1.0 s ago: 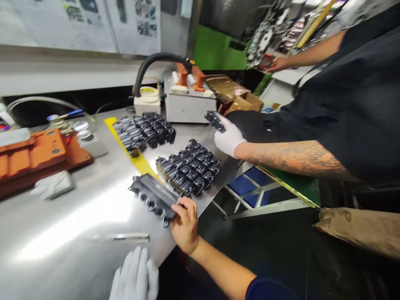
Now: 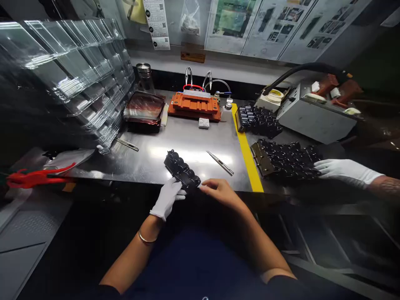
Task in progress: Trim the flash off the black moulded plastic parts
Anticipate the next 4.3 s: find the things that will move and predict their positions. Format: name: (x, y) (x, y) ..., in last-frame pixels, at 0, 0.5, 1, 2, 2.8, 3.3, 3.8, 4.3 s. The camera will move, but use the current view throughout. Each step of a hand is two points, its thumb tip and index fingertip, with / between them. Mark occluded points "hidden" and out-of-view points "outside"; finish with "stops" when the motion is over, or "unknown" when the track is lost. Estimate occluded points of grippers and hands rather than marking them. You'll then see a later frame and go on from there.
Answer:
black moulded plastic part: (182, 172) (181, 168) (193, 182) stops
slim metal trimming knife: (220, 163) (218, 158) (220, 171) (222, 174) (222, 175) (222, 178) (221, 179) (220, 184)
left hand: (185, 179)/(184, 179) (185, 170)/(178, 159) (190, 181)/(192, 172) stops
right hand: (200, 183)/(200, 184) (217, 161)/(214, 160) (207, 164)/(209, 168) (205, 171)/(209, 175) (203, 173)/(210, 178) (206, 173)/(211, 180) (206, 174)/(210, 182) (204, 177)/(207, 185)

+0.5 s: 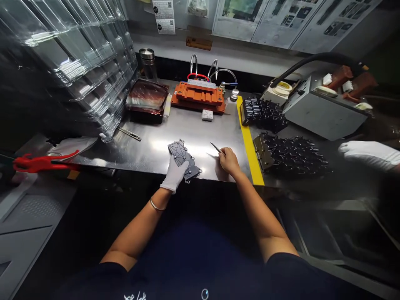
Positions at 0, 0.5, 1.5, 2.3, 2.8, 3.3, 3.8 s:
black moulded plastic part: (184, 160) (196, 174) stops
slim metal trimming knife: (221, 152) (223, 165) (225, 168) (224, 169) (224, 172) (223, 173) (222, 177)
left hand: (188, 162)/(181, 152) (193, 173)/(195, 165) stops
right hand: (220, 155)/(217, 154) (210, 158)/(212, 161) (208, 164)/(212, 169) (206, 166)/(212, 172) (208, 166)/(213, 173) (208, 167)/(213, 175) (206, 170)/(209, 178)

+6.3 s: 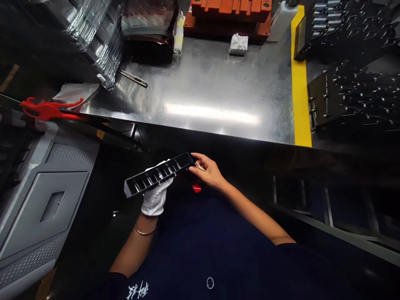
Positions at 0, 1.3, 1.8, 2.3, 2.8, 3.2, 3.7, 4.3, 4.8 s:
black moulded plastic part: (159, 174) hidden (135, 161) (153, 168) (163, 182) (171, 194) (159, 204) (168, 195) (172, 198)
slim metal trimming knife: (202, 168) (188, 169) (188, 175) (195, 163) (189, 179) (195, 151) (204, 165) (197, 167) (205, 170)
right hand: (189, 168)/(188, 159) (183, 167)/(182, 169) (182, 175)/(180, 175) (186, 163)/(185, 166) (181, 182)/(180, 181) (186, 151)/(188, 153) (193, 176)/(191, 175) (183, 162)/(184, 167) (185, 168)/(192, 177)

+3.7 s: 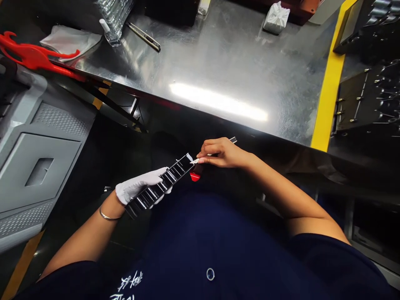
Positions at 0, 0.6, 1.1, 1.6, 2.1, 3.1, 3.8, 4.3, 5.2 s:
black moulded plastic part: (159, 186) (170, 178) (173, 182) (175, 154) (173, 160) (173, 162) (174, 165) (174, 174) (184, 154)
slim metal trimming knife: (214, 152) (205, 153) (212, 157) (203, 147) (210, 152) (215, 157) (213, 164) (207, 155) (203, 146)
left hand: (165, 181)/(176, 176) (174, 174)/(181, 167) (178, 177)/(185, 166) (182, 162)/(170, 147) (178, 171)/(161, 152) (174, 171)/(167, 157) (174, 174)/(173, 157) (174, 172)/(180, 159) (170, 154)/(162, 145)
right hand: (200, 162)/(197, 160) (191, 145)/(189, 152) (192, 152)/(197, 163) (192, 146)/(194, 151) (186, 166)/(198, 160) (199, 157)/(201, 165) (196, 171)/(209, 174) (190, 183)/(201, 168) (191, 151)/(195, 148)

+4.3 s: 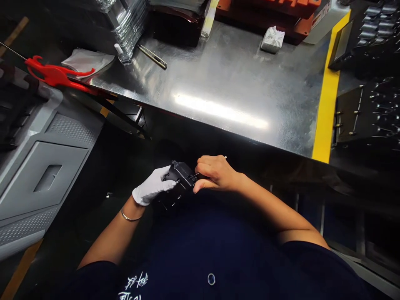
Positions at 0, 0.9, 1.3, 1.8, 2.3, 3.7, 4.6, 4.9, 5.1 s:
black moulded plastic part: (177, 183) (187, 163) (166, 166) (176, 173) (174, 174) (172, 173) (165, 170) (169, 169) (163, 168)
slim metal trimming knife: (210, 167) (206, 156) (198, 165) (203, 167) (204, 168) (209, 172) (205, 168) (206, 168) (210, 163)
left hand: (178, 182)/(183, 169) (174, 164)/(166, 155) (167, 162)/(172, 160) (174, 169)/(178, 163) (171, 170)/(175, 164) (168, 166)/(180, 167) (173, 173)/(173, 166) (169, 169)/(170, 160) (165, 175)/(163, 159)
right hand: (194, 194)/(203, 179) (194, 161)/(198, 158) (192, 156)/(188, 157) (196, 166)/(195, 167) (198, 169)/(196, 171) (201, 171)/(203, 177) (192, 166)/(193, 170) (194, 163)/(196, 168) (197, 159)/(197, 162)

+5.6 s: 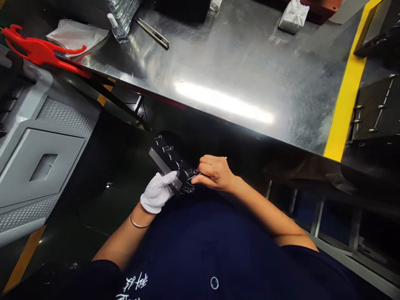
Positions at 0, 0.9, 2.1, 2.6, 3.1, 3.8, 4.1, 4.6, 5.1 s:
black moulded plastic part: (171, 164) (177, 175) (171, 163) (176, 166) (172, 166) (176, 170) (154, 162) (151, 163) (158, 161)
slim metal trimming knife: (211, 165) (215, 161) (204, 166) (211, 166) (211, 166) (215, 157) (206, 173) (206, 170) (215, 167)
left hand: (177, 172)/(178, 161) (172, 172)/(177, 169) (171, 167)/(175, 156) (170, 166)/(175, 154) (171, 168)/(177, 157) (174, 175)/(178, 159) (172, 165)/(162, 150) (176, 171)/(163, 155) (179, 165)/(176, 157)
right hand: (189, 182)/(204, 177) (199, 173)/(202, 176) (196, 161)/(191, 167) (202, 166)/(197, 168) (201, 166)/(195, 168) (208, 152)/(202, 157) (196, 172)/(193, 182) (194, 166)/(194, 176) (200, 164)/(199, 170)

